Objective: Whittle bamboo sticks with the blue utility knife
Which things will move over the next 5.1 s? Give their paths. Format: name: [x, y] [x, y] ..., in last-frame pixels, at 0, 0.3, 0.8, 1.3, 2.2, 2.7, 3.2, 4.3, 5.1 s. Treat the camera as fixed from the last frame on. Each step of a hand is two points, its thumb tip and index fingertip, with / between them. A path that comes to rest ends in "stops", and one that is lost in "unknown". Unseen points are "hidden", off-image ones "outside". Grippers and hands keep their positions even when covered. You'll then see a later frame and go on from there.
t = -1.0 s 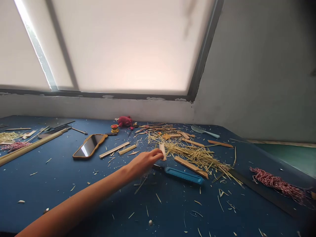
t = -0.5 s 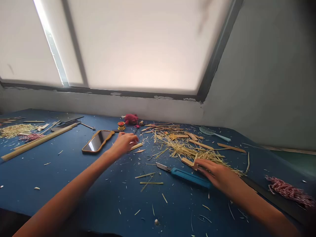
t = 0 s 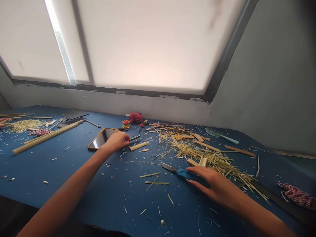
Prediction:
blue utility knife: [183, 173] [183, 171] [208, 153] [207, 165] [162, 190] [171, 183] [203, 150] [191, 153] [191, 153]
green bamboo strip: [130, 140] [145, 137] [170, 166] [177, 176] [129, 121] [145, 133] [165, 162] [166, 161] [168, 163]
left hand: [130, 142]/[130, 143] [144, 140]/[148, 138] [168, 168]/[170, 164] [175, 177]/[178, 175] [131, 122]/[130, 120] [146, 135]/[146, 133] [164, 162]/[166, 160] [165, 163]/[166, 162] [171, 146]/[173, 150]
right hand: [192, 181]/[185, 170] [190, 181]/[184, 169] [220, 166]/[209, 145] [214, 178]/[202, 154] [172, 196]/[158, 180] [179, 184]/[167, 170] [206, 160]/[201, 136] [209, 163]/[190, 147] [211, 160]/[184, 150]

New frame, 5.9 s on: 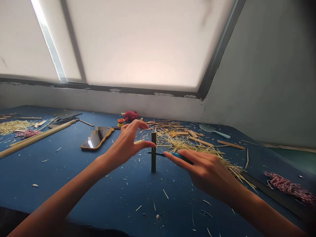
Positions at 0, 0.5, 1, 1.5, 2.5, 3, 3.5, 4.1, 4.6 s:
blue utility knife: [176, 156] [179, 157] [181, 157] [195, 144] [174, 142] [181, 138] [179, 139] [185, 148] [171, 165]
green bamboo strip: [154, 152] [147, 153] [142, 150] [158, 156] [156, 157] [174, 174] [164, 160] [159, 152] [159, 153]
left hand: [155, 144]/[151, 129] [151, 136]/[149, 137] [152, 136]/[149, 142] [161, 146]/[164, 145] [155, 150]/[156, 153] [149, 149]/[150, 143] [163, 168]/[166, 173] [156, 157]/[160, 163] [156, 161]/[154, 166]
right hand: [192, 160]/[167, 153] [198, 162]/[174, 153] [196, 163]/[177, 152] [183, 151]/[184, 133] [166, 144]/[170, 143] [172, 138]/[175, 137] [172, 136]/[175, 135] [181, 154]/[180, 145] [170, 174]/[175, 168]

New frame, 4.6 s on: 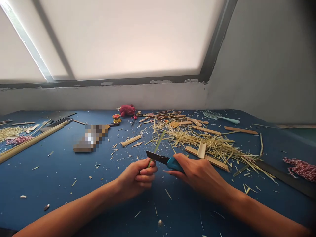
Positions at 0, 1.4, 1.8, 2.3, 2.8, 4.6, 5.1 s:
blue utility knife: [171, 163] [171, 166] [173, 156] [176, 143] [214, 137] [220, 173] outside
green bamboo strip: [156, 150] [160, 150] [159, 146] [152, 144] hidden hidden hidden
left hand: [153, 160]/[151, 165] [155, 164]/[152, 173] [154, 156]/[150, 167] [146, 152]/[143, 157] unknown
right hand: [171, 173]/[176, 164] [171, 176]/[180, 169] [172, 165]/[182, 158] [174, 150]/[181, 146] [218, 144]/[222, 142] [218, 183]/[220, 177] outside

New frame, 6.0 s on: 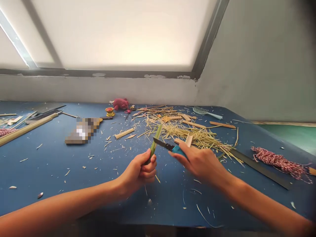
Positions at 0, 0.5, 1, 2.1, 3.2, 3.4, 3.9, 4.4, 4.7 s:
blue utility knife: [175, 149] [198, 124] [160, 155] [163, 156] [163, 143] [166, 148] [183, 122] [184, 133] [157, 151]
green bamboo strip: [154, 144] [154, 142] [150, 142] [151, 147] [146, 135] [152, 140] [151, 139] [147, 140] [148, 142]
left hand: [152, 149]/[152, 162] [149, 151]/[147, 165] [151, 155]/[153, 163] [158, 169]/[147, 168] [152, 156]/[143, 155] [155, 159]/[147, 158] [153, 162]/[146, 160] [153, 158]/[144, 159] [152, 160]/[146, 163]
right hand: [175, 154]/[180, 151] [194, 122]/[197, 128] [158, 163]/[166, 159] [161, 162]/[169, 156] [162, 150]/[171, 144] [164, 153]/[172, 146] [183, 126]/[190, 125] [181, 139]/[191, 137] [155, 158]/[165, 150]

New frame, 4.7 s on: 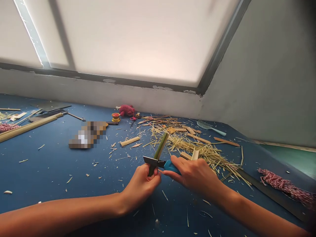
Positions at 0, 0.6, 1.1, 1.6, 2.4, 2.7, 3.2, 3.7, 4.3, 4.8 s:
blue utility knife: [168, 165] [230, 129] [177, 165] [185, 150] [173, 177] [173, 180] [212, 141] [200, 165] [183, 158] [184, 161]
green bamboo strip: [158, 154] [170, 174] [158, 159] [160, 164] [163, 161] [163, 163] [167, 166] [163, 157] [159, 156] [162, 159]
left hand: [162, 175]/[156, 178] [163, 197]/[156, 194] [163, 182]/[154, 182] [161, 192]/[156, 190] [164, 178]/[166, 198] [163, 179]/[158, 199] [165, 182]/[168, 196] [163, 171]/[160, 179] [167, 142]/[168, 137] [173, 142]/[174, 146]
right hand: [166, 173]/[176, 165] [217, 133]/[231, 138] [178, 172]/[186, 165] [186, 153]/[193, 150] [172, 186]/[182, 179] [171, 191]/[179, 183] [210, 143]/[217, 148] [198, 175]/[193, 161] [198, 162]/[177, 157] [202, 168]/[178, 160]

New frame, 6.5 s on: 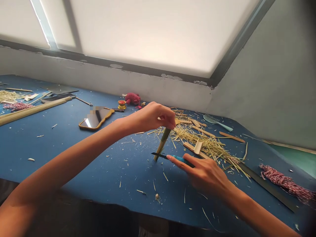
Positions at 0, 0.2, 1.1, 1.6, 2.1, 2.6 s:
blue utility knife: [178, 159] [182, 144] [174, 150] [174, 162] [178, 148] [174, 159]
green bamboo strip: [162, 144] [161, 142] [155, 140] [158, 139] [161, 140] [161, 139]
left hand: [171, 123]/[175, 128] [172, 123]/[174, 128] [159, 120]/[160, 121] [162, 119]/[164, 122] [168, 118]/[169, 123] [167, 118]/[167, 122]
right hand: [195, 161]/[170, 154] [198, 152]/[176, 142] [191, 155]/[167, 149] [189, 167]/[166, 159] [193, 153]/[171, 143] [190, 162]/[168, 153]

